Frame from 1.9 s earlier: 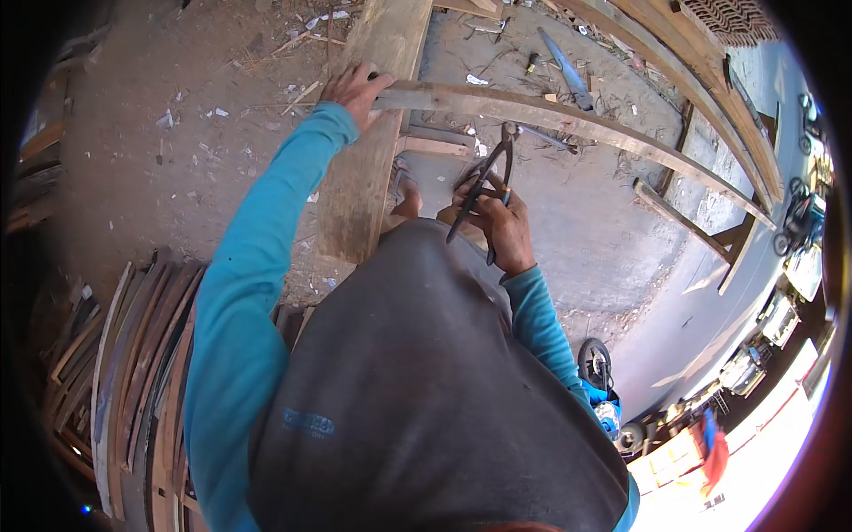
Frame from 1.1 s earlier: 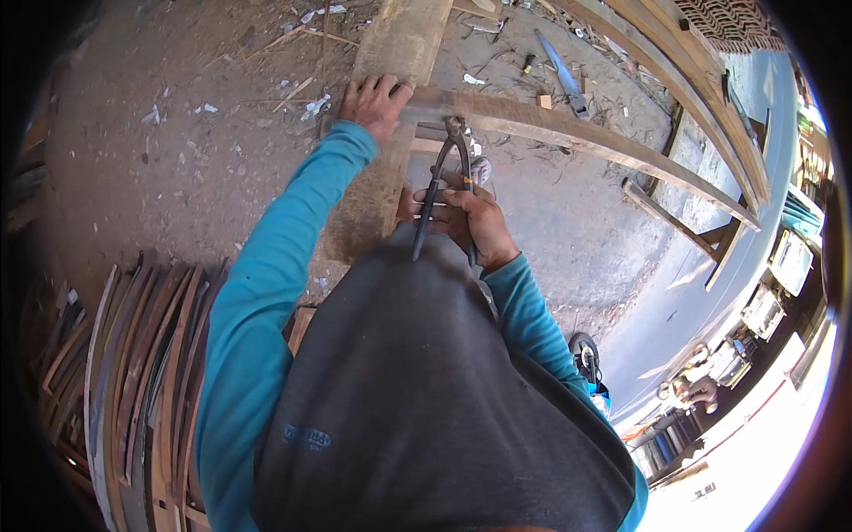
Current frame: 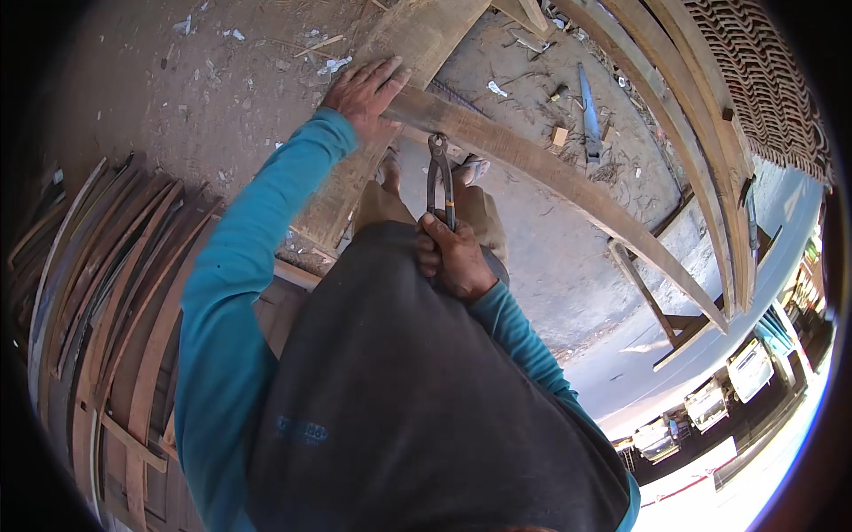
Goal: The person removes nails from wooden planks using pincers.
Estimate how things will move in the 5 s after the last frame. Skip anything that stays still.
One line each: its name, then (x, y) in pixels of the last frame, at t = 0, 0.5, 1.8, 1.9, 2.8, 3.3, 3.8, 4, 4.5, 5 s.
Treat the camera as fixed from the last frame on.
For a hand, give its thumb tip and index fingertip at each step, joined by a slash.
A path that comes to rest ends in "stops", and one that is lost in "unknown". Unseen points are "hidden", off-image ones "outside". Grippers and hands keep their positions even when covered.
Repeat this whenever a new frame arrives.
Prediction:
black metal pincers: (441, 190) (467, 187) (420, 193) (419, 193) (391, 174) (378, 157) (375, 163) (389, 183) (410, 192) (421, 188)
long thin brown wooden plank: (566, 182) (569, 186) (568, 191) (564, 188) (534, 157) (544, 165) (547, 179) (541, 180) (541, 172) (534, 160)
left hand: (392, 119)/(407, 70) (384, 121)/(408, 69) (393, 121)/(408, 72) (394, 124)/(408, 74) (393, 109)/(416, 81) (395, 106)/(417, 81) (387, 122)/(418, 88) (380, 128)/(413, 94) (382, 121)/(418, 87) (385, 115)/(417, 83)
right hand: (430, 217)/(427, 231) (470, 212)/(474, 232) (415, 230)/(408, 194) (412, 226)/(405, 193) (371, 176)/(352, 193) (360, 155)/(338, 162) (368, 166)/(351, 161) (379, 190)/(367, 183) (400, 205)/(389, 192) (416, 202)/(400, 193)

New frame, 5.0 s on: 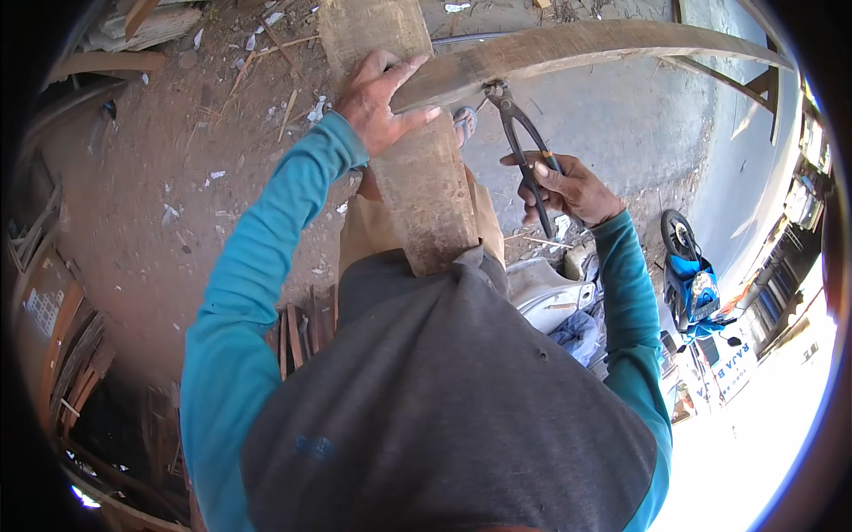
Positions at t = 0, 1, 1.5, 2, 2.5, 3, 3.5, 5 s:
black metal pincers: (526, 146) (433, 145) (501, 157) (522, 151) (521, 150) (525, 150) (505, 159) (499, 148)
long thin brown wooden plank: (596, 39) (604, 39) (613, 43) (611, 39) (609, 35) (611, 39) (612, 42) (631, 38)
right hand: (538, 165)/(509, 165) (423, 143)/(398, 156) (500, 196)/(483, 165) (534, 188)/(516, 160) (534, 187)/(515, 160) (536, 185)/(520, 160) (492, 175)/(486, 195) (484, 167)/(477, 183)

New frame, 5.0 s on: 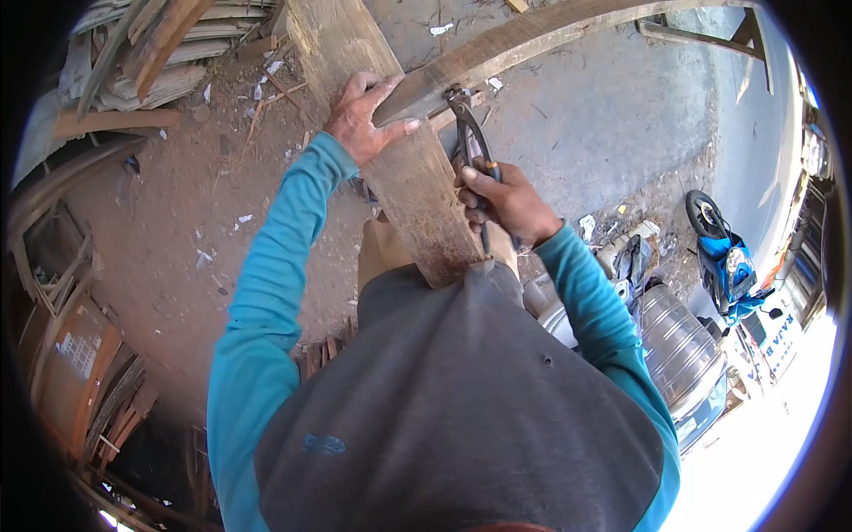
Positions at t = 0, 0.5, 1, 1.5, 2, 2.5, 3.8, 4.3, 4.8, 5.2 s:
black metal pincers: (477, 152) (415, 143) (564, 119) (572, 239) (592, 215) hidden (660, 110) (676, 95) (691, 82) (694, 89)
long thin brown wooden plank: (579, 16) (563, 20) (588, 18) (629, 21) (656, 18) outside outside hidden hidden hidden
left hand: (406, 127)/(396, 74) (408, 124)/(395, 74) (406, 126)/(393, 76) (418, 135)/(399, 88) (406, 122)/(379, 82) (396, 129)/(356, 92) outside outside unknown
right hand: (466, 172)/(464, 189) (391, 151)/(383, 168) (567, 139)/(552, 119) (565, 253)/(568, 252) (584, 229)/(585, 228) (602, 216)/(601, 219) (655, 114)/(652, 121) (663, 83)/(661, 88) (692, 89)/(689, 92) (691, 93)/(688, 95)

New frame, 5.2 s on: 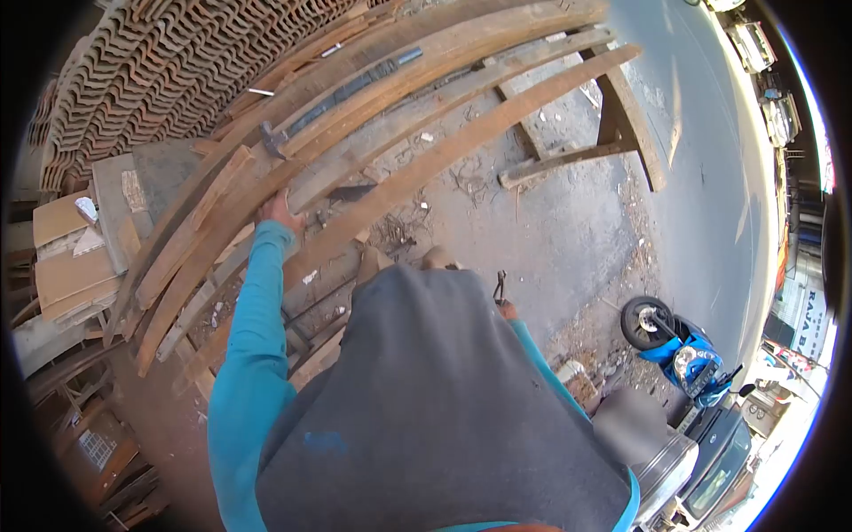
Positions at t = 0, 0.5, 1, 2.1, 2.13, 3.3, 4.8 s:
black metal pincers: (501, 291) (500, 274) (476, 176) (560, 291) (557, 299) (636, 239) (658, 145)
long greyish-brown wooden plank: (343, 160) (374, 169) (432, 193) (466, 194) (466, 197) (525, 159) (534, 181)
left hand: (303, 216)/(284, 187) (312, 245)/(297, 219) (368, 294)/(351, 269) (363, 280)/(343, 248) (374, 274)/(355, 242) (517, 185)/(495, 155) (523, 220)/(520, 177)
right hand: (490, 304)/(496, 299) (494, 292)/(497, 283) (481, 175)/(470, 170) (559, 297)/(554, 288) (556, 303)/(550, 295) (639, 248)/(630, 239) (667, 152)/(654, 149)

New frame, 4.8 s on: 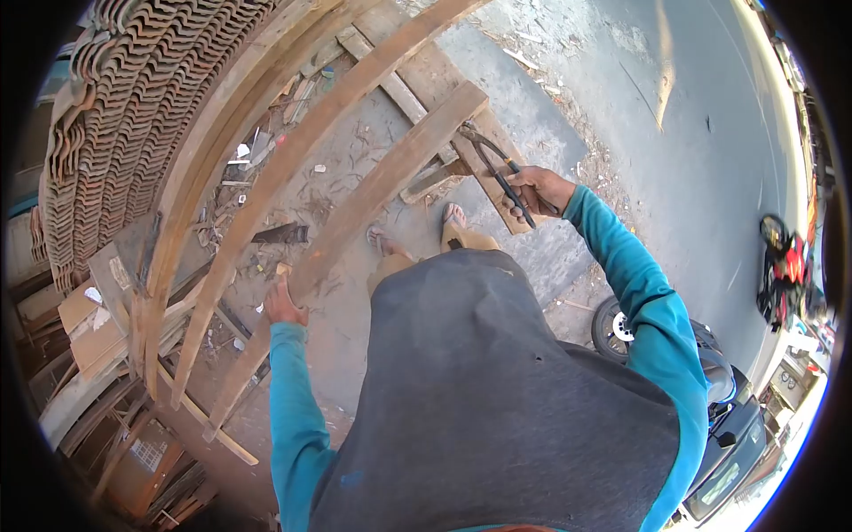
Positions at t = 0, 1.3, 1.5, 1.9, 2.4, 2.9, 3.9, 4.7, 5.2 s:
black metal pincers: (497, 165) (484, 166) (480, 163) (443, 192) (483, 170) (491, 160) (406, 259) (406, 253) (413, 250)
long greyish-brown wooden plank: (319, 259) (319, 265) (315, 267) (318, 271) (315, 273) (315, 270) (306, 275) (296, 287) (294, 289)
right hand: (513, 176)/(492, 173) (491, 175)/(481, 178) (480, 177)/(476, 193) (431, 214)/(431, 215) (494, 188)/(479, 174) (497, 166)/(492, 188) (412, 285)/(414, 278) (416, 275)/(406, 250) (415, 264)/(414, 251)

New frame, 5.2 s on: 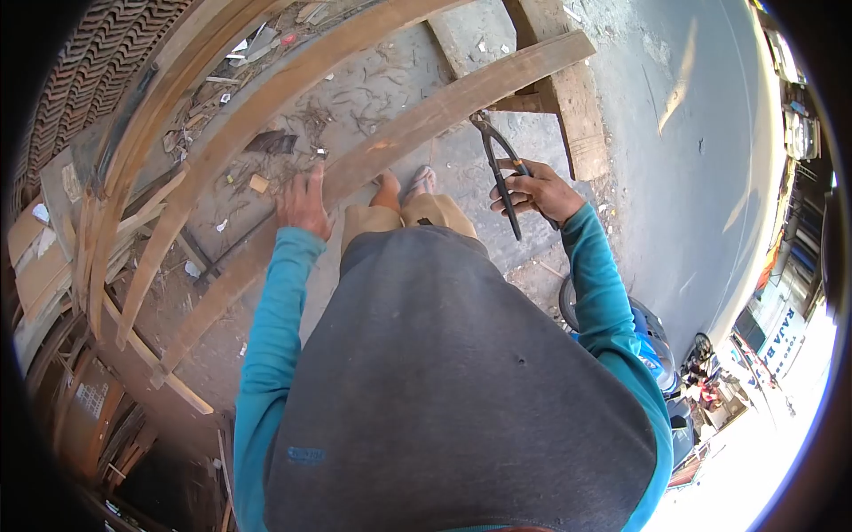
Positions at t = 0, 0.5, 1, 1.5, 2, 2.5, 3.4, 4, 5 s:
black metal pincers: (506, 165) (503, 167) (499, 165) (475, 159) (460, 158) (461, 162) (497, 157) (461, 150) (502, 152)
long greyish-brown wooden plank: (324, 189) (349, 174) (354, 169) (351, 164) (340, 170) (336, 172) (344, 169) (346, 175) (337, 177)
left hand: (330, 211)/(322, 162) (329, 206)/(323, 156) (329, 214)/(317, 164) (331, 215)/(315, 167) (328, 217)/(311, 167) (328, 212)/(315, 155) (324, 216)/(314, 168) (308, 201)/(311, 174) (325, 212)/(318, 164)
right hand: (512, 180)/(499, 168) (504, 183)/(504, 188) (495, 189)/(486, 199) (461, 183)/(460, 198) (438, 182)/(435, 193) (449, 193)/(441, 173) (489, 187)/(470, 191) (437, 175)/(433, 193) (513, 158)/(498, 177)

